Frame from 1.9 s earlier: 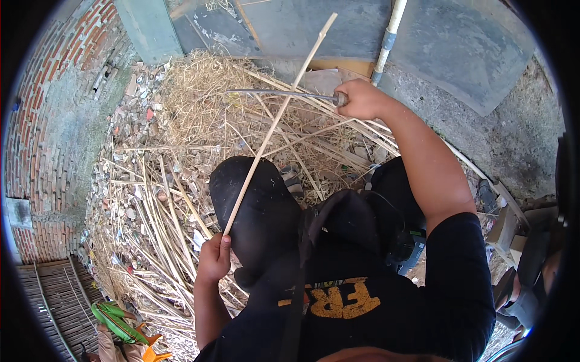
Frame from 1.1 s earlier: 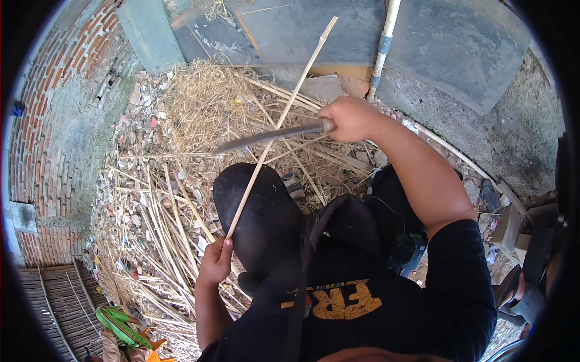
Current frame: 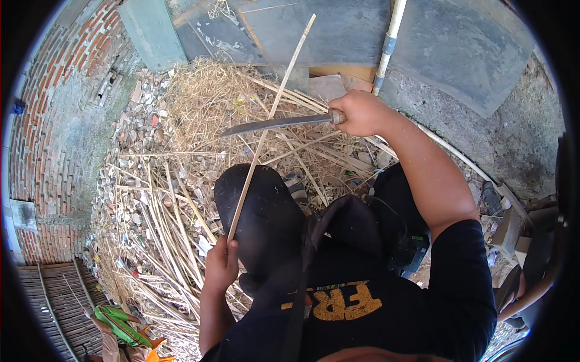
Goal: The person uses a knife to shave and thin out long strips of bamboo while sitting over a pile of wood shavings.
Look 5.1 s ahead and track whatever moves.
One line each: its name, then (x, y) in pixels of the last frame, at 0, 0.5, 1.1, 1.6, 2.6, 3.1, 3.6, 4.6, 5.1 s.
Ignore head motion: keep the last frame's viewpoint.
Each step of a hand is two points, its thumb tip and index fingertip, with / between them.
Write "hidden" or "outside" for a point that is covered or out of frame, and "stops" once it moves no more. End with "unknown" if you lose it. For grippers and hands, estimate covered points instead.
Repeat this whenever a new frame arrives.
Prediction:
long knife with wooden handle: (284, 122) (280, 127) (279, 125) (279, 125) (273, 124) (273, 124) (276, 123) (292, 93) (295, 92)
right hand: (337, 126)/(341, 116) (332, 131)/(338, 120) (329, 131)/(334, 120) (328, 131)/(334, 120) (324, 133)/(331, 122) (326, 134)/(330, 123) (325, 132)/(330, 121) (341, 115)/(340, 106) (341, 116)/(342, 107)

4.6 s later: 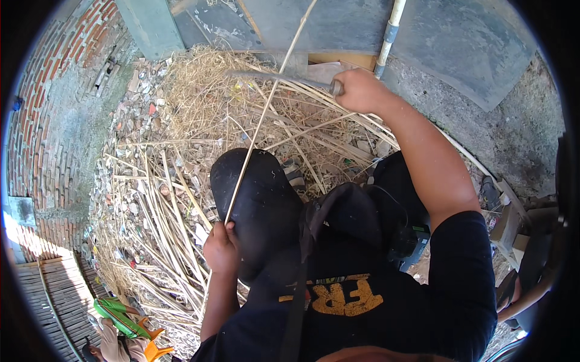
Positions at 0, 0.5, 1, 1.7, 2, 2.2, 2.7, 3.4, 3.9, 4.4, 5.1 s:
thin bamboo strip: (256, 133) (257, 135) (266, 135) (269, 148) (269, 151) (268, 164) (271, 159) (271, 158) (271, 156) (270, 157) (268, 134)
long knife with wooden handle: (290, 79) (293, 78) (282, 116) (295, 83) (291, 90) (303, 83) (317, 60) (310, 73) (317, 65) (331, 55) (295, 71)
right hand: (339, 101)/(338, 92) (340, 102)/(341, 94) (340, 120)/(341, 109) (344, 103)/(343, 96) (342, 105)/(340, 100) (348, 98)/(349, 92) (354, 95)/(356, 84) (353, 96)/(353, 87) (356, 93)/(357, 85) (360, 91)/(360, 83) (342, 100)/(341, 91)

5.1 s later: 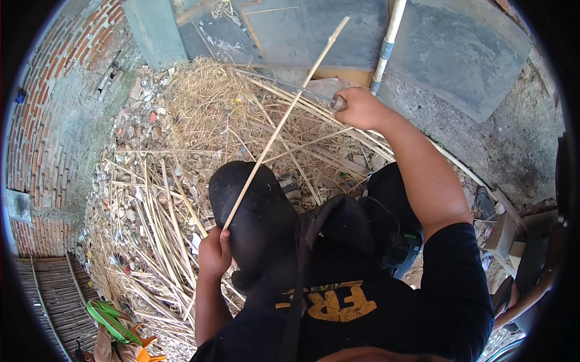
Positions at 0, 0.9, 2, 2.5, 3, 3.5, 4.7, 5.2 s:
thin bamboo strip: (268, 147) (270, 148) (275, 158) (275, 161) (275, 162) (276, 161) (278, 152) (272, 161)
long knife with wooden handle: (295, 87) (309, 82) (294, 102) (303, 96) (311, 89) (319, 74) (290, 102) (291, 103)
right hand: (339, 115)/(338, 107) (347, 111)/(345, 104) (347, 119)/(346, 114) (348, 117)/(346, 111) (351, 112)/(351, 106) (358, 106)/(359, 99) (339, 120)/(340, 108) (335, 118)/(344, 107)

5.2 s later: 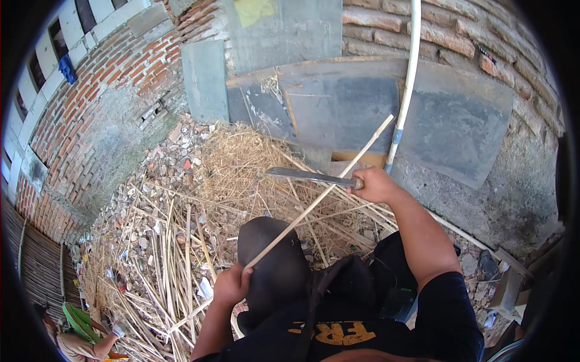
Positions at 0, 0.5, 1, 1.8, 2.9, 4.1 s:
thin bamboo strip: (296, 222) (294, 224) (294, 225) (298, 220) (299, 206) (288, 222)
long knife with wooden handle: (318, 177) (320, 172) (321, 170) (320, 179) (309, 179) (307, 204)
left hand: (251, 269)/(242, 273) (250, 270)/(242, 275) (250, 272)/(242, 276) (248, 268)/(241, 274) (246, 266)/(237, 273) (245, 276)/(242, 289)
right hand: (351, 192)/(359, 184) (350, 192)/(361, 183) (350, 194)/(360, 185) (348, 200)/(356, 192) (346, 199)/(353, 191) (351, 206)/(350, 196)

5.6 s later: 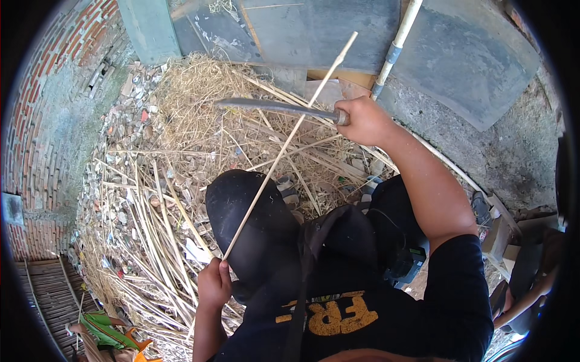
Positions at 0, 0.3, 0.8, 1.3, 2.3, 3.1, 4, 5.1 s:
thin bamboo strip: (273, 168) (270, 169) (270, 169) (270, 178) (275, 168) (274, 166) (274, 157) (275, 149)
long knife with wooden handle: (287, 108) (311, 82) (320, 86) (343, 59) (295, 109) (302, 96) (286, 114) (283, 113)
right hand: (343, 126)/(340, 118) (352, 113)/(350, 104) (353, 115)/(352, 106) (366, 100)/(368, 96) (353, 118)/(352, 108) (350, 119)/(354, 110) (340, 129)/(343, 122) (337, 131)/(341, 123)

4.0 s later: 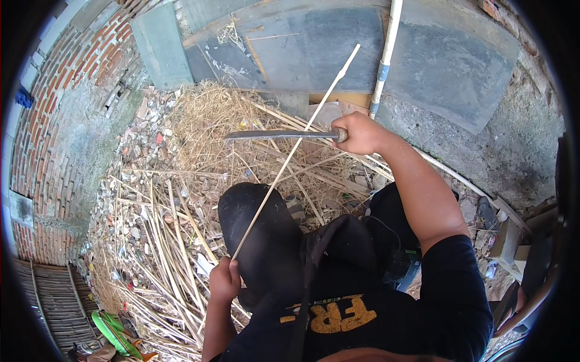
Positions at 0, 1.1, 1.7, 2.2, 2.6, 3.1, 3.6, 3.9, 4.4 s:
thin bamboo strip: (280, 174) (281, 167) (278, 168) (278, 166) (278, 163) (278, 164) (272, 167) (271, 174) (270, 187)
long knife with wooden handle: (289, 134) (286, 133) (285, 133) (282, 132) (282, 132) (281, 132) (281, 144) (280, 151) (283, 154)

